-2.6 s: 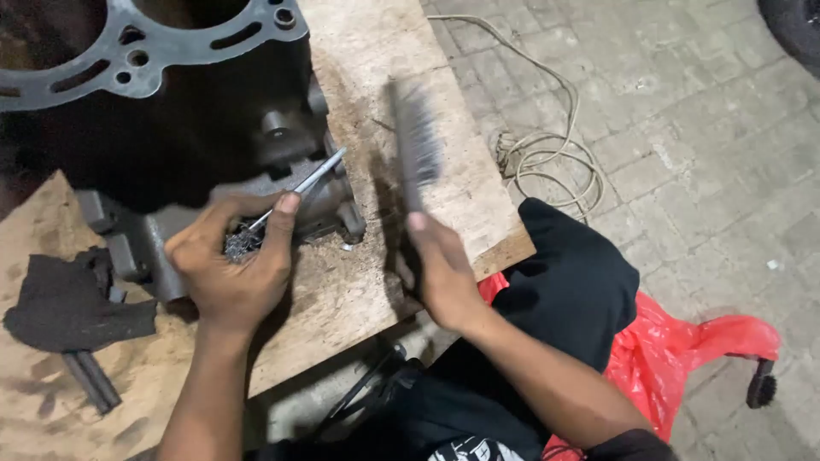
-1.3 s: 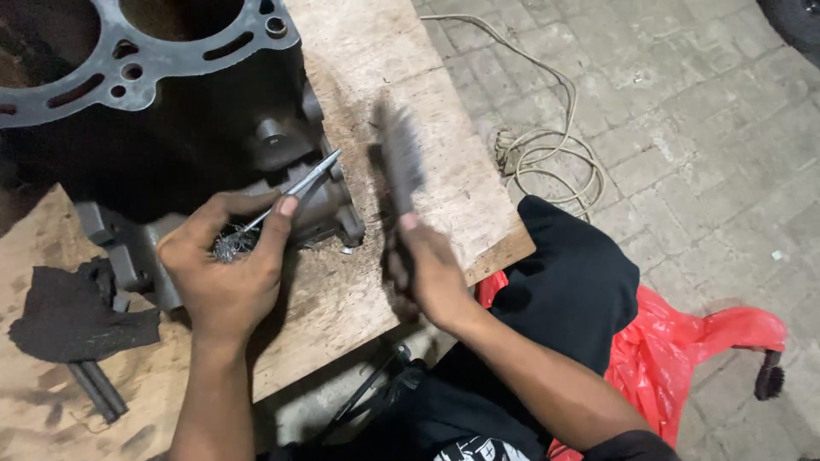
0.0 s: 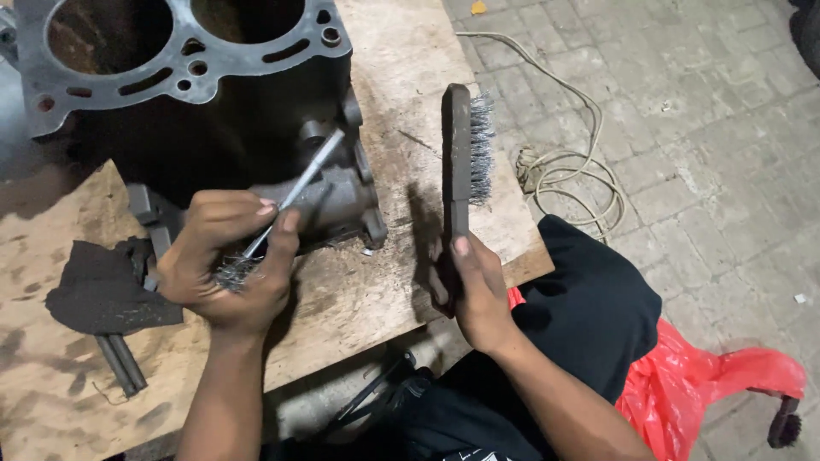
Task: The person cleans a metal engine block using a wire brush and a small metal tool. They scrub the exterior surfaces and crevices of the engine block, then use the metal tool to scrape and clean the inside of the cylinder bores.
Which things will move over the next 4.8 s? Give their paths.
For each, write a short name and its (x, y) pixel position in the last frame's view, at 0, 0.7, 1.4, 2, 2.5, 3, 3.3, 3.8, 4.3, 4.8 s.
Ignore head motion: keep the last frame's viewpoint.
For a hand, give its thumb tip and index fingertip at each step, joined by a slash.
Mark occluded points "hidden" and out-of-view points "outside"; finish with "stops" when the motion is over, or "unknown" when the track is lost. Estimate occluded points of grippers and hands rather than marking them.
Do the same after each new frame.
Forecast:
large wooden-handled wire brush: (459, 186) (456, 191) (469, 206) (431, 311) (478, 423) (483, 433) (494, 367) (541, 262) (545, 265) (553, 292)
small thin metal-handled wire brush: (284, 207) (296, 227) (325, 222) (343, 218) (340, 219) (331, 225) (268, 266) (315, 208) (334, 198) (305, 215)
left hand: (289, 212)/(270, 218) (302, 228)/(298, 243) (339, 214)/(344, 226) (361, 204)/(366, 192) (356, 223)/(358, 205) (354, 218)/(348, 211) (307, 253)/(299, 222) (310, 192)/(343, 239) (333, 175)/(348, 222) (298, 207)/(348, 226)
right hand: (459, 239)/(436, 264) (457, 255)/(431, 269) (457, 290)/(428, 295) (400, 315)/(423, 318) (443, 383)/(443, 365) (445, 390)/(435, 356) (442, 321)/(466, 299) (474, 297)/(469, 291) (473, 308)/(470, 297) (478, 327)/(476, 305)

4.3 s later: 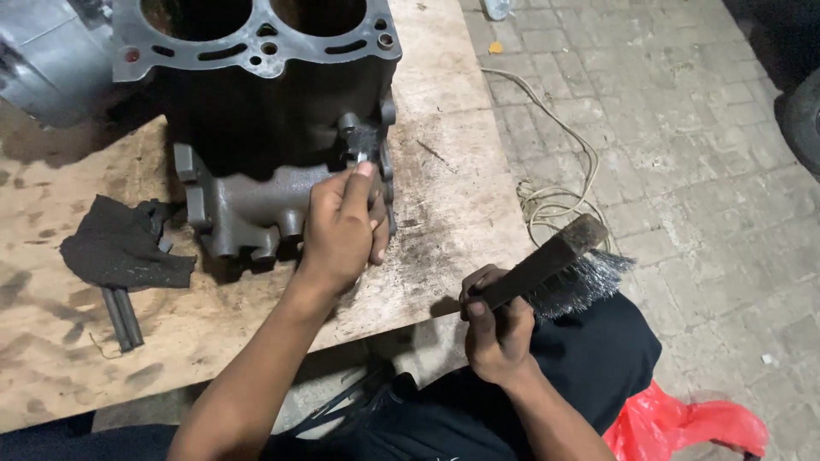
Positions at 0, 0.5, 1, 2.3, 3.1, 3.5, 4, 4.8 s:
large wooden-handled wire brush: (541, 269) (546, 293) (542, 304) (540, 324) (542, 333) (553, 344) (409, 286) (368, 260)
small thin metal-handled wire brush: (365, 186) (337, 198) (339, 190) (354, 206) (354, 179) (357, 207) (244, 205) (232, 246)
left hand: (367, 166)/(374, 208) (333, 190)/(372, 214) (349, 179)/(367, 198) (357, 201)/(335, 247) (353, 185)/(341, 219) (356, 210)/(355, 250) (218, 173)/(255, 172) (197, 225)/(230, 219)
right hand: (472, 302)/(471, 292) (476, 319)/(476, 299) (472, 326)/(474, 304) (470, 336)/(475, 312) (470, 342)/(481, 316) (475, 345)/(486, 322) (435, 310)/(438, 277) (319, 327)/(313, 314)

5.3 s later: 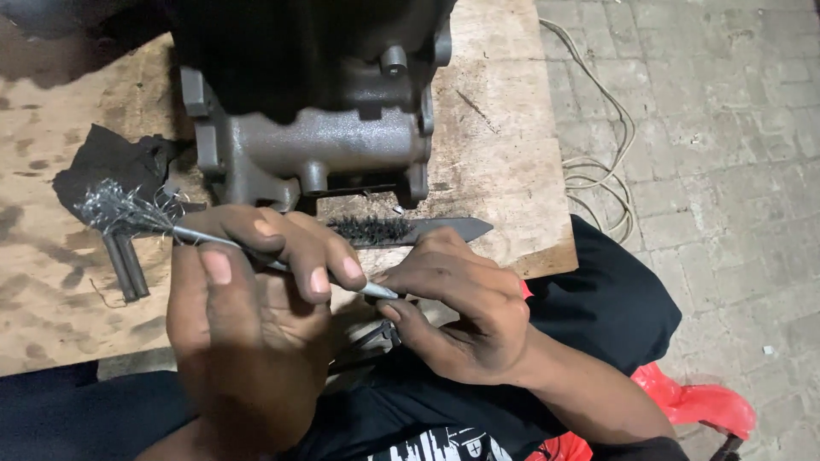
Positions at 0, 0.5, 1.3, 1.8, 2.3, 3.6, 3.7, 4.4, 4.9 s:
small thin metal-handled wire brush: (243, 250) (261, 240) (265, 238) (272, 243) (277, 262) (285, 255) (286, 250) (386, 231) (478, 163)
left hand: (220, 252)/(269, 233) (231, 242)/(292, 224) (260, 231)/(290, 215) (286, 233)/(307, 219) (297, 256)/(324, 244) (305, 245)/(322, 236) (305, 236)/(321, 228) (349, 216)/(412, 200) (353, 249)/(354, 222)
right hand: (386, 307)/(382, 289) (394, 301)/(392, 289) (410, 300)/(393, 287) (418, 284)/(400, 278) (420, 273)/(403, 268) (418, 277)/(406, 268) (417, 275)/(408, 267) (375, 278)/(441, 234) (480, 152)/(455, 141)

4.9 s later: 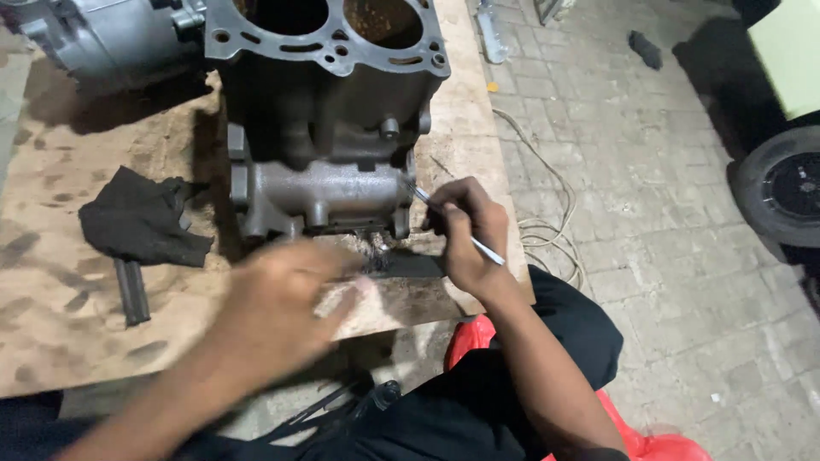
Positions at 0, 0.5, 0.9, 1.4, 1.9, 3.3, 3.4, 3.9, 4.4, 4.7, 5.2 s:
small thin metal-handled wire brush: (451, 222) (405, 223) (404, 287) (377, 300) (380, 267) (435, 244) (443, 252) (423, 236) (428, 223) (433, 233) (417, 229)
left hand: (353, 289)/(353, 268) (286, 213)/(291, 173) (280, 215)/(289, 186) (279, 210)/(282, 184) (279, 210)/(282, 183) (269, 218)/(281, 191) (284, 218)/(299, 190) (281, 220)/(291, 200) (298, 219)/(302, 198) stops
right hand: (452, 213)/(433, 205) (396, 220)/(382, 217) (396, 283)/(383, 287) (361, 287)/(359, 293) (375, 265)/(374, 271) (416, 228)/(415, 205) (426, 234)/(428, 209) (412, 247)/(412, 218) (431, 246)/(430, 210) (430, 255)/(428, 212) (423, 267)/(412, 218)

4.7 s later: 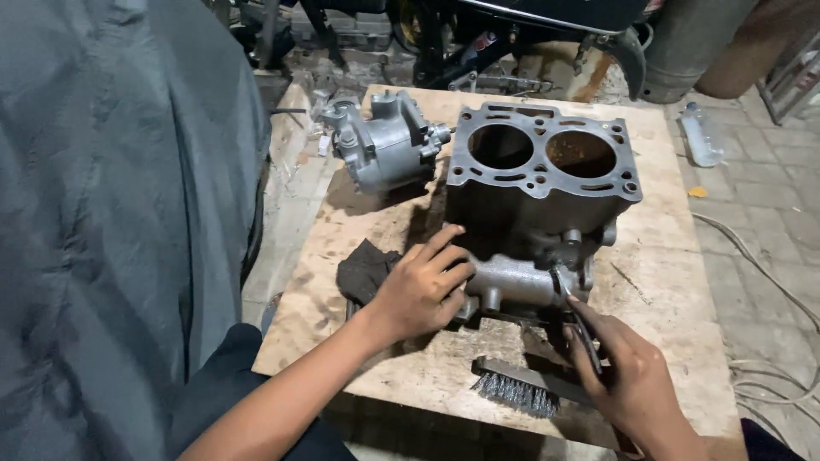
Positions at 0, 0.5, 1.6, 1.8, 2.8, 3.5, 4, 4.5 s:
small thin metal-handled wire brush: (579, 323) (562, 316) (538, 310) (571, 296) (578, 308) (619, 325) (609, 307) (573, 305)
right hand: (574, 345)/(575, 301) (566, 356)/(558, 304) (528, 295)/(523, 307) (566, 282)/(552, 287) (563, 295)/(560, 320) (598, 297)/(594, 335) (600, 291)/(602, 332) (559, 287)/(553, 317)

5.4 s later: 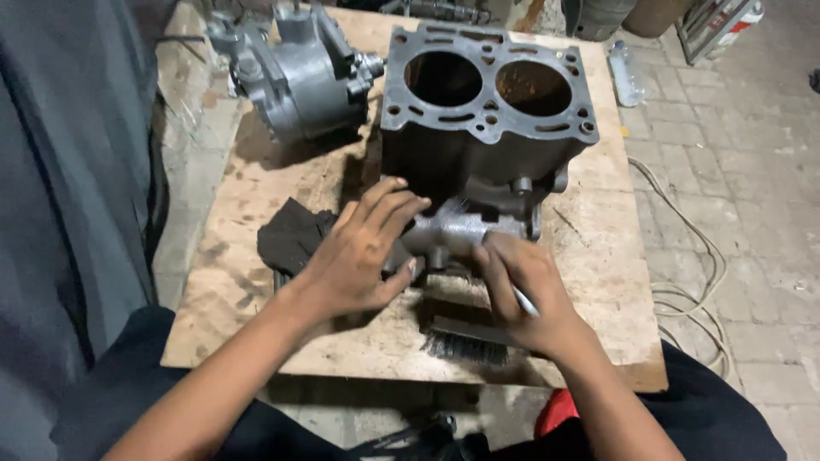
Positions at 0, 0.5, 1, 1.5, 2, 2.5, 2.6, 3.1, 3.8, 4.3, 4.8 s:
small thin metal-handled wire brush: (493, 266) (458, 301) (449, 308) (441, 311) (431, 307) (429, 320) (440, 358) (449, 362) (456, 221) (434, 209) (455, 224)
left hand: (413, 259)/(426, 201) (391, 284)/(426, 203) (388, 277)/(426, 205) (396, 286)/(423, 208) (388, 278)/(422, 215) (388, 276)/(420, 218) (388, 276)/(419, 217) (390, 273)/(418, 213) (408, 272)/(378, 159) (400, 277)/(379, 177) (396, 275)/(377, 174)
right hand: (479, 248)/(480, 287) (437, 291)/(437, 297) (436, 317)/(438, 321) (422, 295)/(429, 304) (440, 323)/(430, 302) (400, 343)/(425, 318) (429, 373)/(436, 371) (429, 379)/(437, 393) (451, 225)/(449, 226) (422, 197)/(426, 189) (434, 227)/(424, 211)

